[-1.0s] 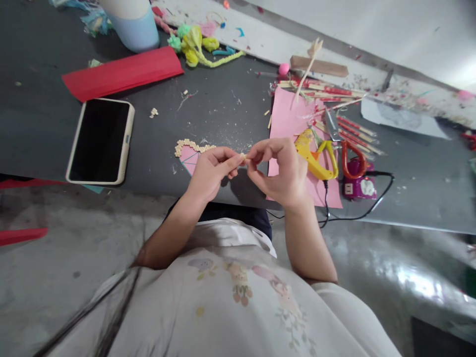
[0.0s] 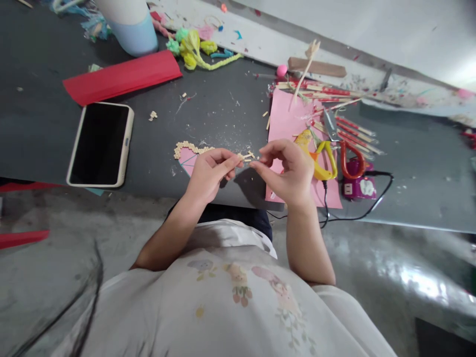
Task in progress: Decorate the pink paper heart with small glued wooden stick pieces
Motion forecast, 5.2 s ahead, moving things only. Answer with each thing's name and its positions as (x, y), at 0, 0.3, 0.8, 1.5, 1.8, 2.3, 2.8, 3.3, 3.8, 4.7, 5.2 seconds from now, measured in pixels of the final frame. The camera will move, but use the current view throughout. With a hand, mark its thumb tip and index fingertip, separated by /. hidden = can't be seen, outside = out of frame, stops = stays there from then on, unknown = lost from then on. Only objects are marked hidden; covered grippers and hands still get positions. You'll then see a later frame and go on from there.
small cluster of glued wooden stick pieces: (241, 158) (242, 158) (247, 163) (247, 167) stops
left hand: (246, 156)/(238, 163) (246, 155)/(239, 164) (251, 165)/(243, 170) (252, 167)/(244, 174) (251, 166)/(244, 173) stops
right hand: (253, 162)/(260, 154) (265, 160)/(263, 157) (251, 167)/(244, 159) (251, 171)/(244, 166) (251, 170)/(246, 165) (253, 166)/(251, 168) (252, 167)/(250, 169) (251, 167)/(250, 169) (251, 169)/(246, 163) (250, 173)/(245, 164) (250, 174)/(244, 165)

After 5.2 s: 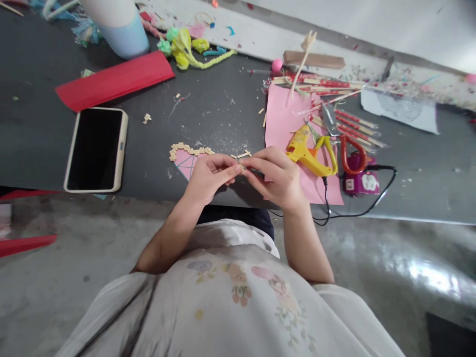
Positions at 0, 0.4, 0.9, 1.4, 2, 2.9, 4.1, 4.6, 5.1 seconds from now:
yellow hot glue gun: (300, 149) (300, 149) (301, 150) (299, 149) (344, 166) (308, 150) (311, 145) stops
pink paper sheet: (281, 126) (281, 126) (281, 126) (281, 126) (281, 126) (281, 126) (299, 126) (305, 136) (306, 139)
small cluster of glued wooden stick pieces: (242, 168) (234, 160) (235, 160) (238, 160) stops
left hand: (245, 167)/(239, 170) (237, 158)/(231, 162) (239, 158)/(234, 164) (241, 159)/(234, 163) stops
right hand: (246, 174)/(239, 165) (279, 169)/(277, 172) (301, 167)/(303, 157) (305, 162)/(308, 150) (344, 187)/(350, 175) (314, 166)/(313, 157) (268, 165)/(271, 166) (297, 162)/(293, 168) (302, 163)/(300, 168)

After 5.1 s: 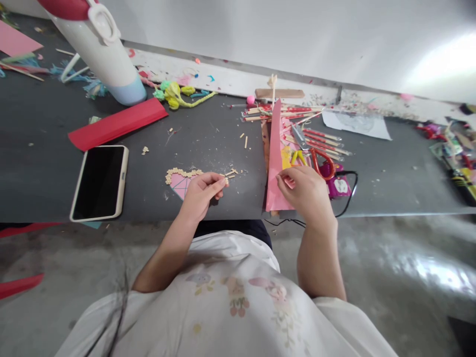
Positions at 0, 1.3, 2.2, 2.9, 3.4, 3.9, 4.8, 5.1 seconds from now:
yellow hot glue gun: (286, 159) (286, 159) (289, 161) (274, 165) (275, 166) (284, 160) (285, 153) (284, 151)
pink paper sheet: (276, 159) (276, 151) (296, 135) stops
small cluster of glued wooden stick pieces: (226, 180) (238, 171) (261, 154) (257, 148) (254, 148) (254, 148) (277, 167) (277, 163)
left hand: (229, 180)/(224, 183) (240, 169)/(235, 171) (265, 154)/(259, 157) (259, 146)/(252, 151) (257, 148)/(251, 151) (256, 147)/(251, 153) (282, 167)/(276, 171) (284, 164)/(277, 168)
right hand: (280, 176)/(280, 181) (255, 184)/(254, 184) (294, 180)/(300, 173) (284, 182)/(283, 183) (285, 183)/(282, 185) (295, 181)/(297, 186) (293, 173)/(284, 179) (285, 173)/(277, 174)

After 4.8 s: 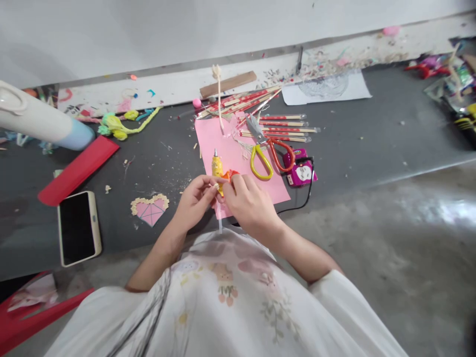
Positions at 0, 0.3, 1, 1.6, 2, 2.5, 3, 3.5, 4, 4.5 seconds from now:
yellow hot glue gun: (219, 171) (220, 168) (221, 168) (231, 171) stops
small cluster of glued wooden stick pieces: (216, 185) (216, 181) (216, 178) (217, 182) (217, 186) (217, 186) (236, 169) (186, 180) (155, 196) (166, 202)
left hand: (218, 186)/(218, 188) (219, 183)/(220, 183) (218, 180)/(218, 183) (218, 182)/(217, 185) (218, 187)/(217, 189) (219, 187)/(217, 189) (239, 170)/(235, 174) (190, 179)/(187, 182) (153, 196)/(156, 195) (163, 203)/(167, 201)
right hand: (230, 189)/(229, 193) (226, 189)/(222, 188) (223, 188)/(223, 189) (244, 170)/(239, 170) (231, 156)/(226, 157) (238, 152)/(234, 155) (265, 153)/(261, 152) (235, 180)/(230, 180) (206, 198)/(205, 199) (195, 200)/(197, 201)

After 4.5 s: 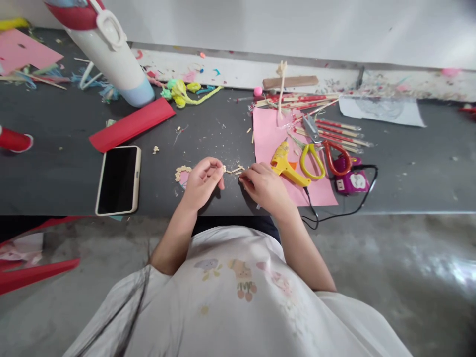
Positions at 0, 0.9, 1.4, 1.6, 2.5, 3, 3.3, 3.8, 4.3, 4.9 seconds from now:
yellow hot glue gun: (283, 162) (283, 162) (283, 162) (283, 162) (283, 162) (281, 162) (302, 152) (312, 165) (268, 187) (265, 189)
right hand: (243, 179)/(242, 181) (288, 174)/(285, 175) (260, 170)/(255, 174) (252, 175)/(244, 176) (286, 177)/(292, 166) (285, 174)/(290, 170) (301, 170)/(301, 158) (303, 183)/(296, 175) (261, 204)/(253, 198) (258, 203)/(253, 202)

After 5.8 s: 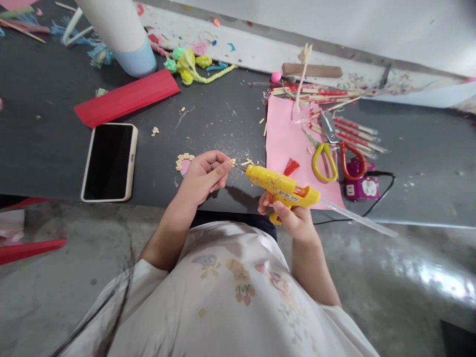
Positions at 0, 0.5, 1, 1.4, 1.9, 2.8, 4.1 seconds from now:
yellow hot glue gun: (282, 187) (283, 187) (282, 188) (293, 187) (302, 162) (296, 168) (296, 168)
small cluster of glued wooden stick pieces: (233, 162) (234, 163) (233, 162) (231, 160) (221, 151) (218, 150) (235, 167)
left hand: (237, 162)/(229, 167) (237, 163)/(231, 167) (235, 163)/(230, 165) (234, 159)/(227, 163) (225, 151)/(219, 157) (221, 149)/(216, 156) (238, 166)/(230, 172)
right hand: (273, 202)/(264, 205) (273, 201)/(265, 204) (272, 203)/(264, 204) (280, 200)/(271, 197) (301, 174)/(311, 162) (223, 180)/(225, 184) (241, 173)/(260, 174)

